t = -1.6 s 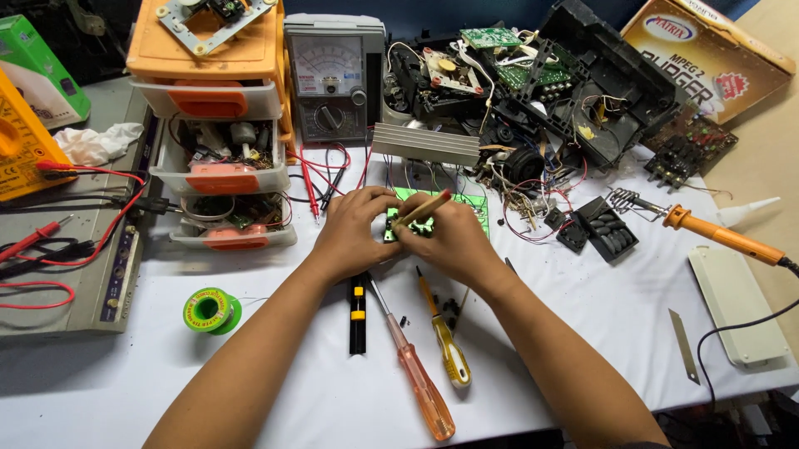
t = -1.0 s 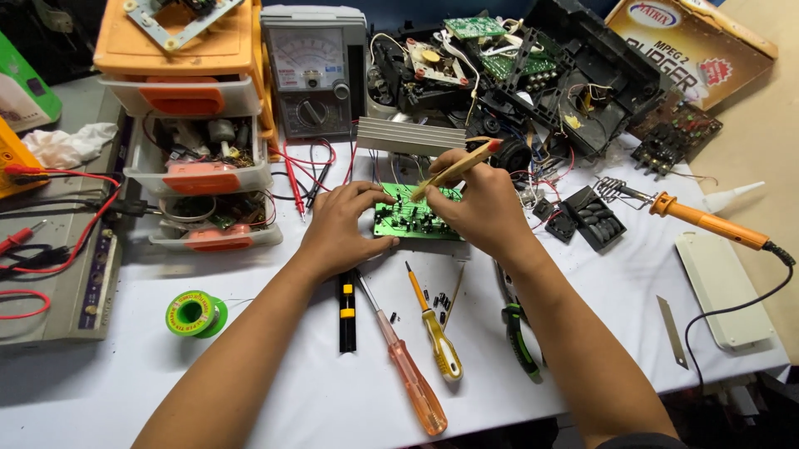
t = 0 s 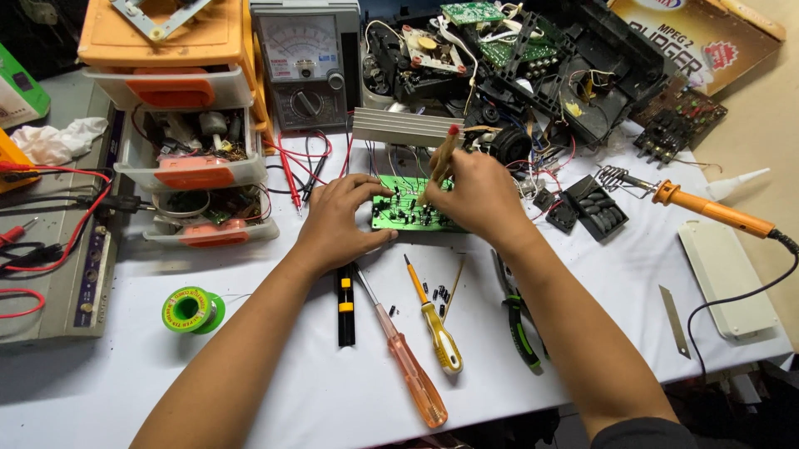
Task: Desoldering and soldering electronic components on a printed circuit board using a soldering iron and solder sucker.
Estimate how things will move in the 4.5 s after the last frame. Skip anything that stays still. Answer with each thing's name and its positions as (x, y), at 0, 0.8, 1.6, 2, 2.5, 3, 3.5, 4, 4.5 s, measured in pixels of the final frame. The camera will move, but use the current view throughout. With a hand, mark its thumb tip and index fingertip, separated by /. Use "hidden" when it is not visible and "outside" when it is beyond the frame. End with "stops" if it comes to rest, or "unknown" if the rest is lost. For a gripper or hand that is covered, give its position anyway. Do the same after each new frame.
wooden paintbrush with red tip: (441, 162) (458, 187) (460, 168) (471, 180) (475, 177) (478, 175) (474, 181) (470, 184) (488, 179)
right hand: (429, 188)/(431, 174) (443, 204)/(445, 187) (430, 204)/(436, 187) (441, 203)/(450, 185) (445, 197)/(455, 188) (447, 197)/(456, 189) (448, 199)/(456, 190) (442, 202)/(448, 191) (471, 193)/(474, 183)

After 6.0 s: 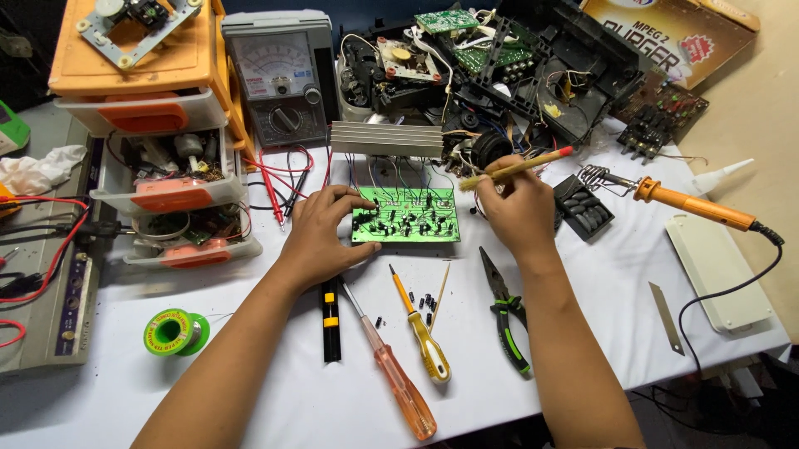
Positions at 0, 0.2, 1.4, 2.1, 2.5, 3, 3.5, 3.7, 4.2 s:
wooden paintbrush with red tip: (514, 168) (506, 171) (505, 33) (417, 55) stops
right hand: (481, 181)/(487, 177) (474, 185)/(479, 183) (500, 94)/(522, 62) (462, 190)/(458, 181) (455, 195)/(451, 190) (452, 193)/(450, 191) (453, 193)/(451, 192) (458, 191)/(455, 189) (524, 156)/(521, 147)

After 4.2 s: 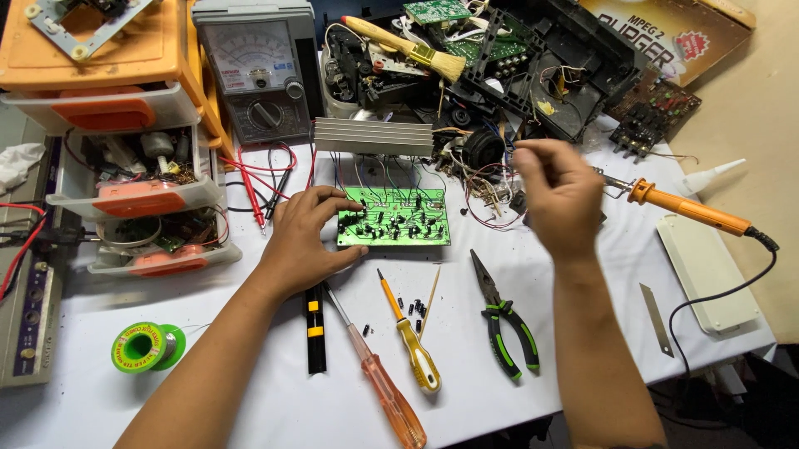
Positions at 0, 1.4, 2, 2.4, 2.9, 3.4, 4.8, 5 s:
orange soldering iron: (669, 202) (677, 203) (761, 223) (658, 207) (588, 210) (572, 213) (557, 219) (555, 219)
left hand: (359, 252)/(360, 211) (365, 250)/(360, 211) (351, 219)/(351, 199) (393, 199)/(402, 188) (434, 183)/(446, 181) (439, 180)/(433, 181) stops
right hand: (518, 157)/(515, 148) (669, 193)/(664, 188) (755, 209)/(742, 215) (647, 194)/(638, 197) (577, 197)/(566, 197) (564, 205)/(554, 204) (548, 215)/(543, 213) (547, 215)/(542, 213)

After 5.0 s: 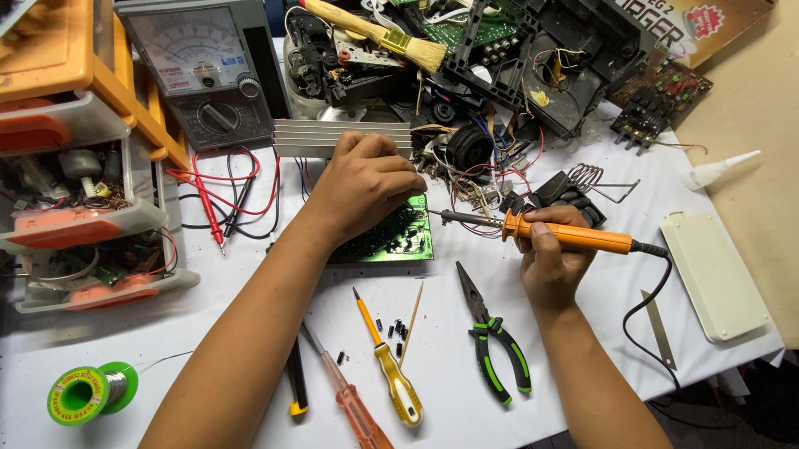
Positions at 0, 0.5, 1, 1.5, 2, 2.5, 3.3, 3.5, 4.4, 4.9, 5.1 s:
left hand: (419, 188)/(415, 187) (419, 185)/(417, 188) (421, 184)/(417, 188) (417, 185)/(417, 188) (416, 185)/(415, 188) (407, 197)/(405, 195) (407, 202)/(412, 198) (406, 198)/(409, 201) (409, 184)/(410, 180) (413, 197)/(411, 197) (415, 199)/(413, 199)
right hand: (538, 226)/(533, 222) (537, 227)/(533, 225) (534, 228)/(532, 225) (537, 227)/(533, 223) (549, 218)/(544, 216) (552, 220)/(550, 216) (545, 224)/(542, 221) (545, 226)/(541, 221) (547, 221)/(546, 220) (547, 221)/(543, 219) (541, 222)/(537, 220)

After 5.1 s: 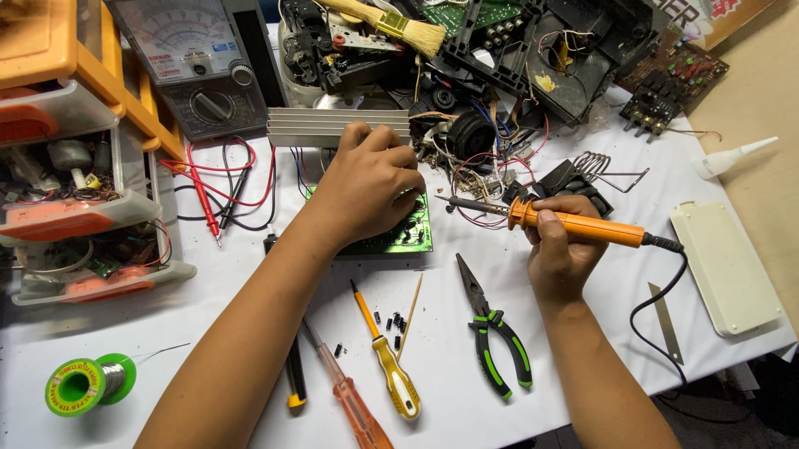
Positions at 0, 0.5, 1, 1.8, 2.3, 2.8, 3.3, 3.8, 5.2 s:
right hand: (544, 212)/(540, 211) (538, 212)/(534, 212) (530, 212)/(525, 213) stops

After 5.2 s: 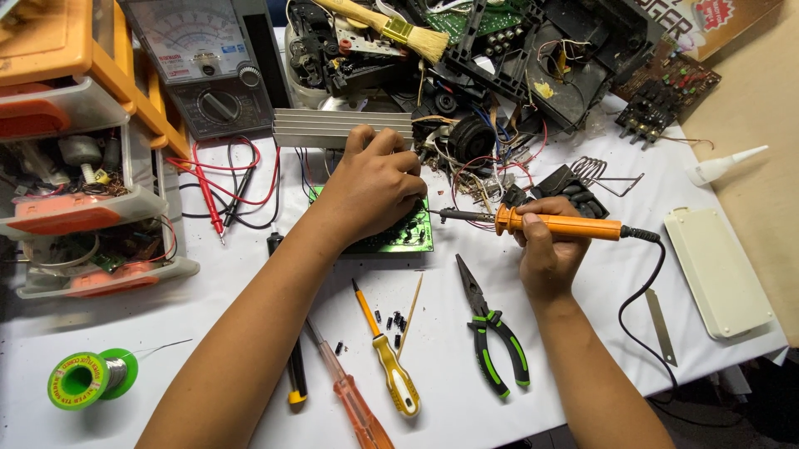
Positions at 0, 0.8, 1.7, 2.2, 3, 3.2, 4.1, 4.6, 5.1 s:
orange soldering iron: (537, 223) (537, 222) (542, 223) (540, 223) (548, 220) stops
right hand: (528, 213)/(523, 214) (530, 212)/(523, 213) (533, 211)/(527, 211) (531, 212)/(524, 212) (539, 209)/(534, 209) (547, 210)/(544, 210) stops

